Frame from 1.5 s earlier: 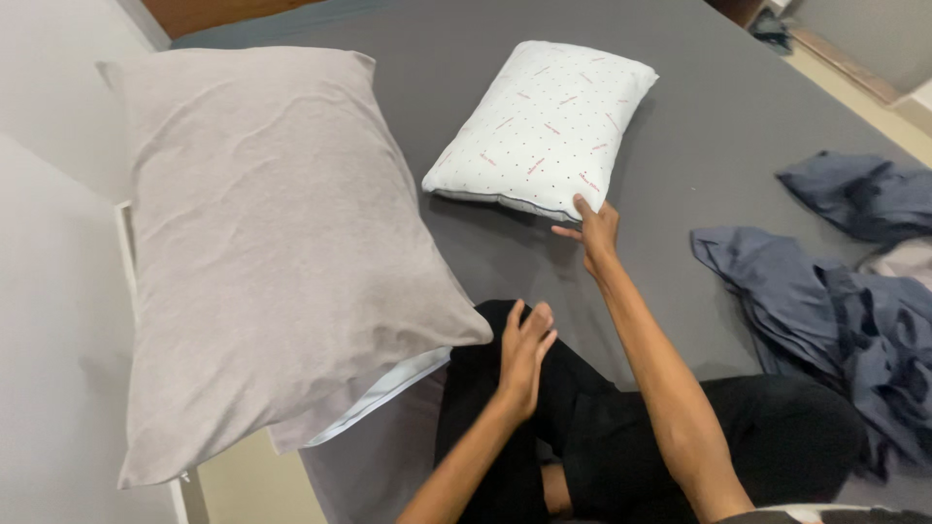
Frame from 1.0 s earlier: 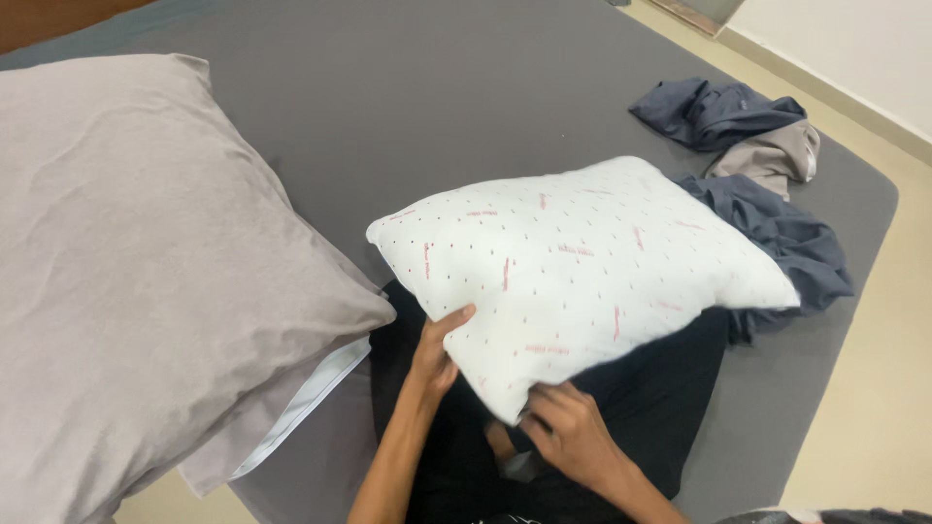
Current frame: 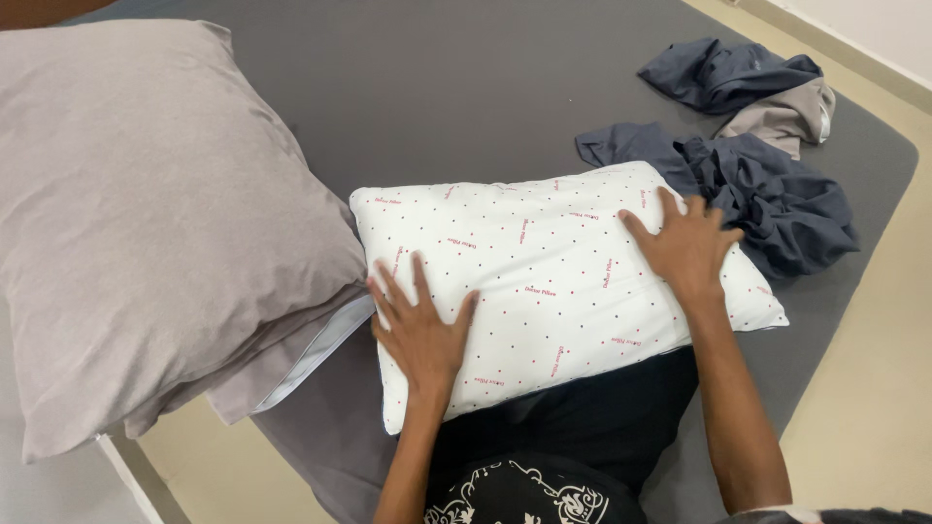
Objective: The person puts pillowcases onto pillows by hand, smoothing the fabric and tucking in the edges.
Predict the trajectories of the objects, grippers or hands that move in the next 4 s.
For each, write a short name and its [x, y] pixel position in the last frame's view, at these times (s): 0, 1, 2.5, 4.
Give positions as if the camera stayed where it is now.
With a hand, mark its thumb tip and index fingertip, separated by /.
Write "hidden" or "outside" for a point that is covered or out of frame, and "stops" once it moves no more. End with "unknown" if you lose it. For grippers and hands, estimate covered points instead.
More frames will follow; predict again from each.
white pillow with dots and red lettering: [553, 288] [522, 360] [514, 398] [514, 398]
light grey zippered pillowcase: [786, 116] [786, 116] [579, 192] [579, 299]
left hand: [474, 296]/[413, 258] [545, 199]/[524, 215] [496, 133]/[520, 139] [453, 212]/[463, 198]
right hand: [627, 217]/[666, 193] [607, 470]/[610, 458] [561, 301]/[569, 285] [632, 252]/[642, 237]

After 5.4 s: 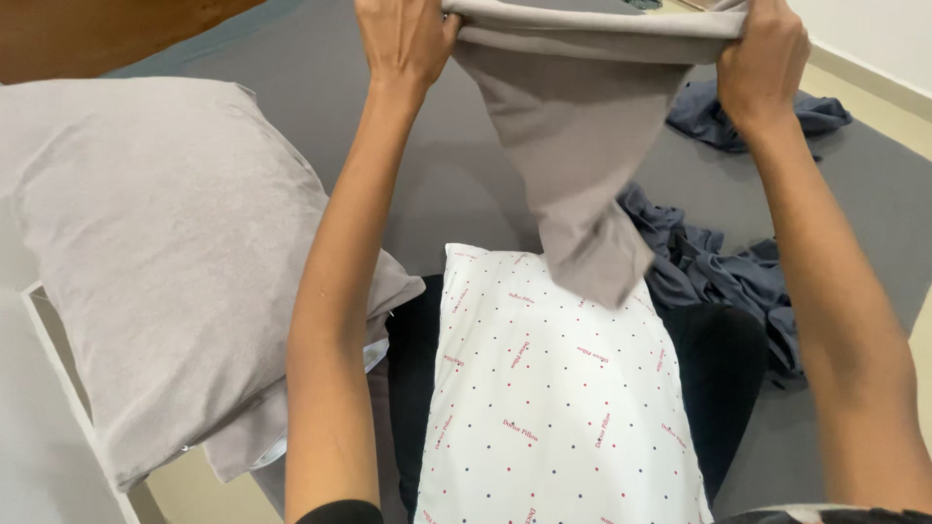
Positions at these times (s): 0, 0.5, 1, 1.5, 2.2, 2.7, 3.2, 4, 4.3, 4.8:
white pillow with dots and red lettering: [556, 408] [556, 408] [541, 405] [551, 392] [556, 401] [540, 374] [549, 381] [531, 377] [519, 377] [544, 361]
light grey zippered pillowcase: [582, 124] [540, 200] [525, 190] [533, 178] [538, 183] [559, 166] [573, 204] [559, 191] [553, 189] [577, 188]
left hand: [454, 18]/[427, 4] [460, 246]/[456, 212] [585, 255]/[592, 238] [590, 219]/[590, 214] [575, 263]/[589, 230] [602, 197]/[611, 191] [495, 225]/[498, 216] [477, 183]/[483, 169] [467, 205]/[460, 193] [489, 197]/[480, 187]
right hand: [756, 47]/[745, 13] [621, 263]/[651, 245] [622, 295]/[639, 284] [590, 262]/[604, 232] [613, 250]/[626, 244] [624, 293]/[621, 275] [636, 324]/[638, 309] [434, 255]/[451, 221] [496, 230]/[511, 186] [523, 210]/[512, 185]

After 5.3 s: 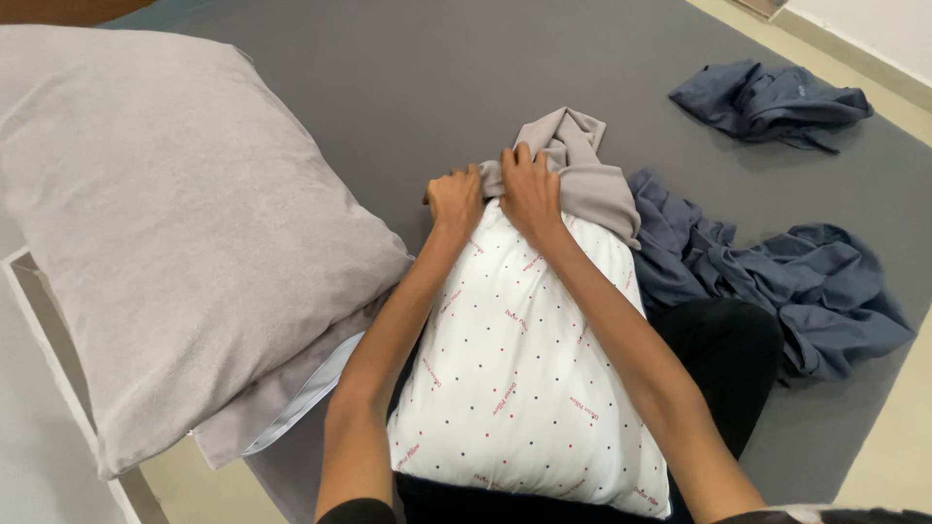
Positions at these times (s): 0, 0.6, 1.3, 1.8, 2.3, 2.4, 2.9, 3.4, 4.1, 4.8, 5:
white pillow with dots and red lettering: [532, 357] [547, 358] [543, 345] [528, 353] [536, 336] [545, 335] [529, 356] [548, 345] [537, 323] [571, 292] [565, 298]
light grey zippered pillowcase: [575, 175] [575, 177] [575, 167] [565, 168] [565, 157] [572, 156] [575, 180] [569, 176] [548, 179] [618, 177] [608, 182]
left hand: [476, 191]/[467, 174] [482, 200]/[474, 183] [502, 174]/[492, 165] [485, 182]/[458, 179] [534, 181]/[519, 155] [538, 176]/[524, 154] [481, 236]/[479, 236] [537, 255]/[533, 220] [584, 245]/[594, 234] [647, 224]/[665, 210] [574, 202]/[587, 186]
right hand: [508, 197]/[507, 165] [512, 196]/[506, 187] [492, 218]/[532, 170] [511, 195]/[519, 151] [557, 174]/[565, 146] [556, 181]/[565, 152] [544, 205]/[542, 184] [600, 233]/[578, 198] [616, 256]/[619, 251] [661, 290]/[653, 260] [630, 302]/[618, 275]

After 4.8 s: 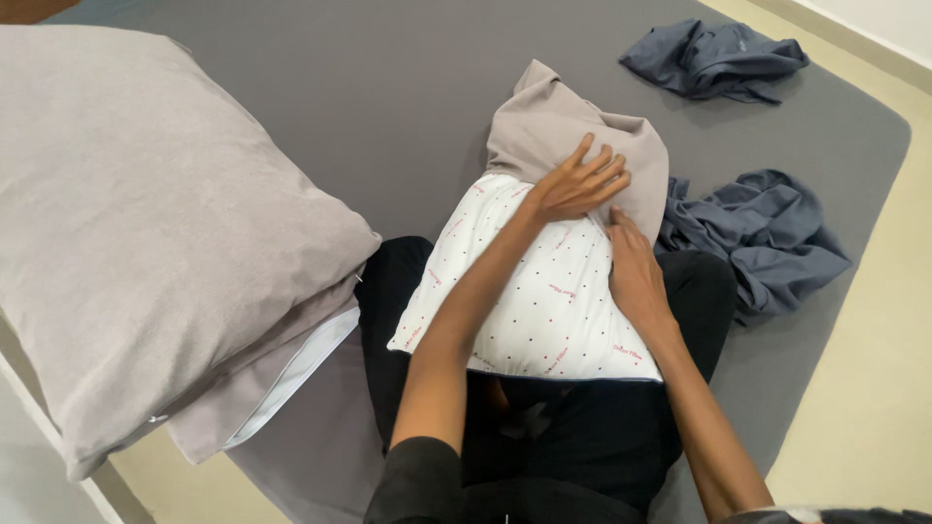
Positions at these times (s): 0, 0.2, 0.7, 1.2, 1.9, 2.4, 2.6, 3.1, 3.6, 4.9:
white pillow with dots and red lettering: [536, 262] [531, 267] [532, 267] [523, 251] [558, 280] [535, 290] [536, 288] [473, 290] [454, 288] [433, 255]
light grey zippered pillowcase: [571, 143] [561, 149] [569, 154] [561, 150] [474, 112] [467, 167] [476, 171] [430, 164] [452, 177] [463, 163]
left hand: [602, 188]/[618, 172] [531, 171]/[542, 155] [465, 161]/[460, 132] [461, 201]/[454, 169] [495, 202]/[486, 128] [430, 231]/[420, 187] [435, 292]/[415, 236] [417, 238]/[423, 230] [545, 312]/[552, 253] [550, 230]/[545, 226]
right hand: [619, 250]/[609, 222] [591, 265]/[578, 240] [450, 223]/[472, 159] [488, 159]/[479, 133] [614, 209]/[606, 173] [438, 325]/[437, 222] [450, 297]/[421, 229] [463, 208]/[453, 194] [549, 265]/[550, 250] [549, 201]/[556, 180]

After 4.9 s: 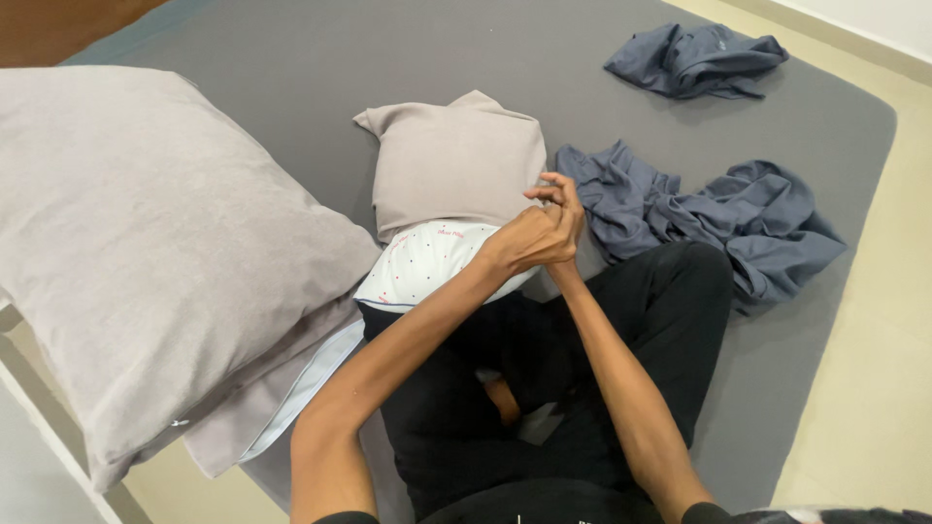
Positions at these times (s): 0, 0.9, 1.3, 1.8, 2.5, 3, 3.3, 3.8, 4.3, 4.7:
white pillow with dots and red lettering: [434, 255] [430, 237] [426, 251] [450, 214] [432, 246] [443, 267] [428, 284] [509, 241] [477, 325] [510, 293]
light grey zippered pillowcase: [459, 163] [447, 151] [447, 159] [455, 146] [458, 168] [464, 180] [463, 182] [455, 172] [426, 218] [463, 207]
left hand: [548, 223]/[543, 221] [495, 226]/[510, 206] [507, 234]/[514, 218] [549, 181]/[543, 189] [537, 231]/[534, 235] [384, 226]/[386, 209] [393, 217]/[387, 193] [405, 218]/[402, 213] [351, 328]/[321, 299] [380, 298]/[364, 251]
right hand: [545, 196]/[551, 174] [546, 232]/[539, 199] [523, 193]/[531, 198] [546, 214]/[565, 216] [558, 222]/[580, 202] [440, 343]/[456, 286] [398, 284]/[379, 210] [432, 189]/[420, 154] [557, 299]/[538, 247] [605, 271]/[598, 253]

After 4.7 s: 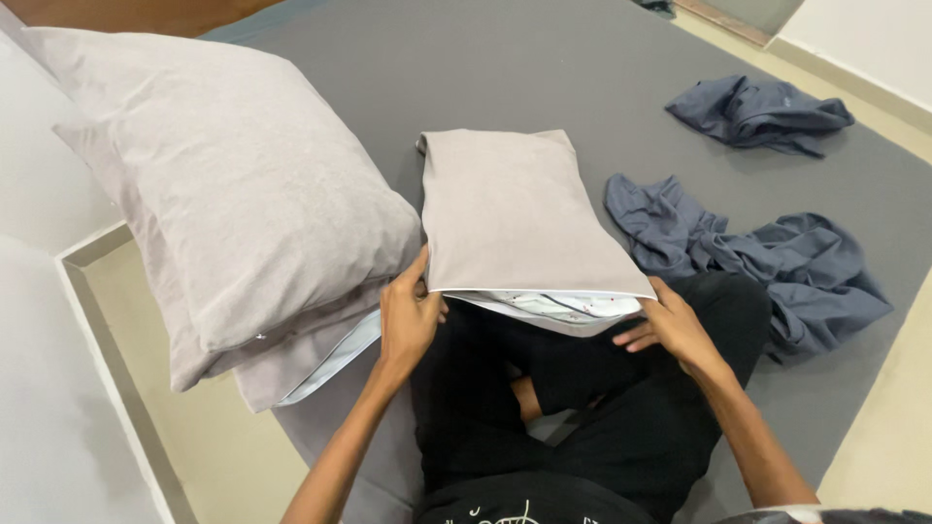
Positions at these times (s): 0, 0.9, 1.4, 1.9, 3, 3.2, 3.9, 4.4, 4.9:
light grey zippered pillowcase: [517, 218] [602, 122] [560, 243] [539, 284] [549, 267] [564, 267] [547, 269] [544, 272] [551, 270]
left hand: [433, 289]/[424, 244] [421, 38]/[435, 8] [409, 290]/[437, 257] [425, 403]/[407, 383] [630, 400]/[612, 394] [515, 355]/[501, 360] [645, 399]/[633, 377] [638, 407]/[639, 391] [645, 407]/[636, 397]

